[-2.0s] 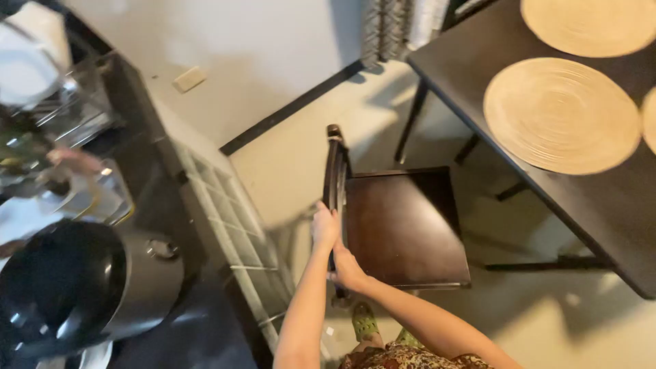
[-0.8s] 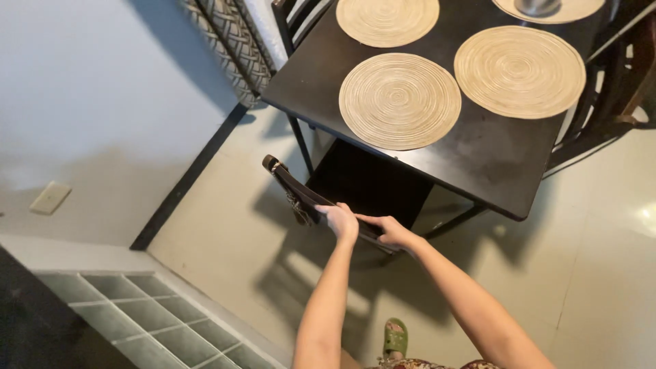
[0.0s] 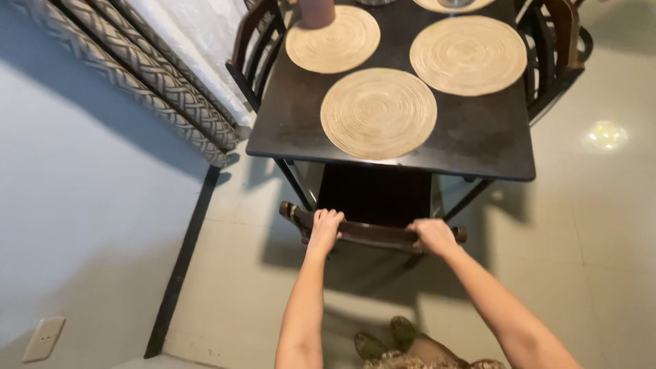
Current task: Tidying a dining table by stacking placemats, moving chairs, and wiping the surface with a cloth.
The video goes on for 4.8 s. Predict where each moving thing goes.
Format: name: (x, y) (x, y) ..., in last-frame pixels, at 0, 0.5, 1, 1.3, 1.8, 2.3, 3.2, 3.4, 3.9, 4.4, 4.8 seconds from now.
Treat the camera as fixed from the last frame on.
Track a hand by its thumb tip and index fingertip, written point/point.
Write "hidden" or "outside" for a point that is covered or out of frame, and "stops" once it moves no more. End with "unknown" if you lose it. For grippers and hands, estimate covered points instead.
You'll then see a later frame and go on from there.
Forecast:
pink thermos jug: (317, 12) (317, 12) (317, 12) (317, 12) (317, 12) (317, 12) (342, 10) (343, 16) (338, 42) (300, 123) (264, 200)
left hand: (340, 235)/(343, 219) (338, 221)/(344, 214) (253, 185)/(250, 168) (215, 143)/(212, 126) (202, 50)/(201, 35) outside outside outside outside (231, 42)/(268, 19) (170, 98)/(205, 91)
right hand: (413, 241)/(408, 230) (371, 231)/(373, 212) (261, 167)/(263, 151) (227, 123)/(231, 108) (217, 42)/(219, 28) outside outside outside (306, 13)/(318, 7) (241, 73)/(248, 73) (195, 158)/(196, 162)

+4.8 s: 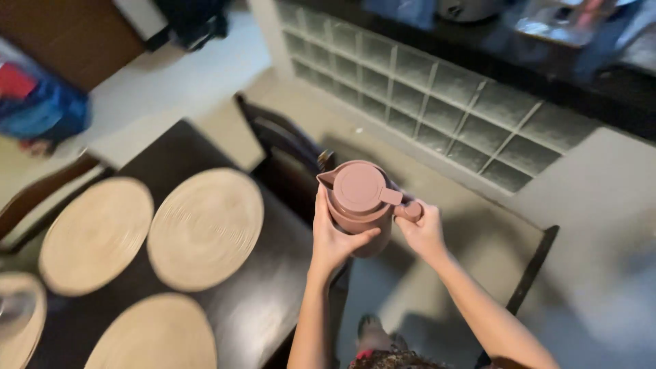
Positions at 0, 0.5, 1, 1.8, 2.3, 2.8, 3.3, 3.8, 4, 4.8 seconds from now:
pink thermos jug: (362, 205) (387, 118) (382, 61) (380, 22) (387, 19) (376, 12) (376, 12) hidden hidden hidden
left hand: (378, 233)/(323, 178) (405, 87)/(371, 37) outside outside outside outside (322, 65)/(292, 57) (306, 259)/(279, 276) (295, 335)/(263, 356) outside
right hand: (397, 216)/(395, 204) (421, 106)/(421, 101) (410, 17)/outside outside outside outside (320, 62)/(309, 47) (294, 253)/(270, 250) (276, 327)/(250, 331) outside

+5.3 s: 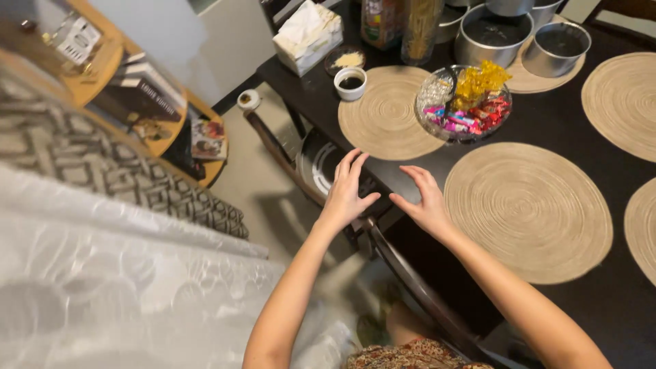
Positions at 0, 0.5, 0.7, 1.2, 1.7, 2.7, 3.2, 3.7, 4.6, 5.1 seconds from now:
white cup of dark liquid: (351, 83) (351, 83) (351, 83) (357, 86) (360, 89) (564, 313) outside outside hidden hidden
left hand: (379, 198)/(366, 152) (362, 128)/(351, 88) (355, 114)/(342, 71) (353, 109)/(344, 67) (357, 108)/(349, 65) (534, 336)/(573, 254) outside outside unknown
right hand: (393, 197)/(403, 167) (363, 123)/(375, 93) (361, 113)/(377, 86) (357, 116)/(380, 91) (355, 116)/(383, 95) (524, 325)/(604, 338) outside outside unknown

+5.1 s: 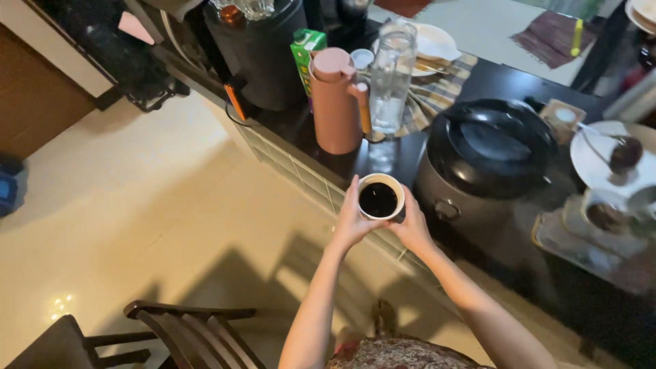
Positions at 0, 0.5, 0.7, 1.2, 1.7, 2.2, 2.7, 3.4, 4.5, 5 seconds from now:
white cup of dark liquid: (379, 199) (385, 169) (388, 161) (387, 154) hidden hidden hidden hidden hidden hidden
left hand: (389, 224)/(355, 174) (388, 196)/(368, 150) (392, 187)/(371, 145) (340, 185)/(327, 162) (154, 219)/(128, 211) (35, 290)/outside outside outside outside outside
right hand: (382, 220)/(401, 181) (381, 190)/(407, 162) (386, 187)/(415, 163) (337, 205)/(343, 179) (163, 218)/(161, 195) (37, 285)/(14, 274) outside outside outside outside

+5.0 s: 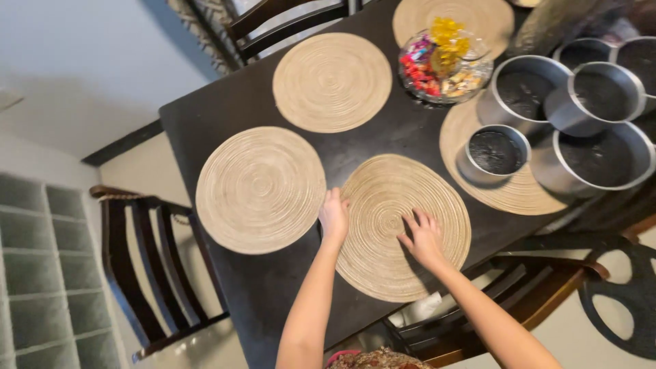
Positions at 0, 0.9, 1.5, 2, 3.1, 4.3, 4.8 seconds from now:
round woven placemat: (260, 190) (260, 190) (225, 172) hidden hidden hidden hidden
round woven placemat: (398, 227) (271, 188) (291, 187) (271, 184) (276, 180) hidden hidden
round woven placemat: (332, 82) (332, 82) (332, 82) (332, 82) (335, 82) (278, 175) (281, 182)
left hand: (347, 201)/(340, 193) (215, 186)/(205, 183) (239, 202)/(229, 198) (221, 196)/(205, 186) (302, 103)/(278, 94) (231, 201)/(224, 203) (235, 207)/(214, 204)
right hand: (398, 235)/(404, 214) (339, 174)/(348, 172) (346, 161)/(355, 162) (324, 156)/(331, 152) (324, 127)/(323, 120) (338, 166)/(347, 158) (336, 175)/(343, 172)

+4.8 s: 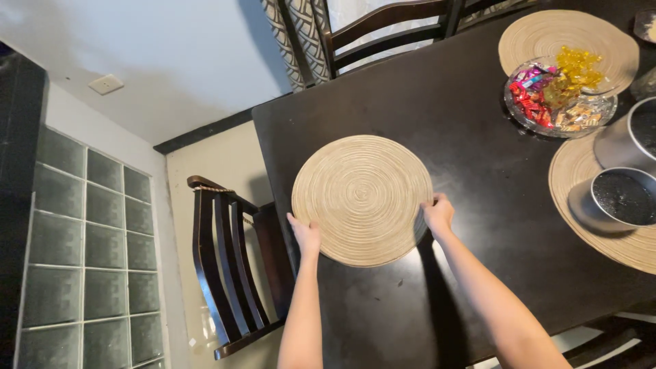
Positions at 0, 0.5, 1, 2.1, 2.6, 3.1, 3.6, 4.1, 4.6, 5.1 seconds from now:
dark wooden chair: (238, 264) (238, 264) (238, 264) (238, 264) (238, 264) (245, 260) (236, 267) (218, 265) (212, 256) (212, 256)
round woven placemat: (362, 199) (365, 201) (355, 229) (373, 291) (362, 289) (362, 289) (362, 289) (362, 289) (362, 289) (370, 272)
left hand: (312, 218)/(291, 212) (313, 223)/(297, 215) (306, 251)/(292, 250) (287, 317)/(274, 302) (202, 285)/(186, 272) (215, 252)/(199, 238) (181, 262)/(165, 243) (151, 267)/(133, 247) (264, 255)/(262, 236) (333, 245)/(314, 215)
right hand: (422, 200)/(428, 198) (428, 201)/(436, 198) (414, 228)/(423, 216) (381, 277)/(387, 254) (213, 310)/(219, 284) (203, 291)/(213, 267) (178, 295)/(182, 279) (150, 298)/(164, 273) (349, 283)/(357, 270) (424, 289)/(462, 287)

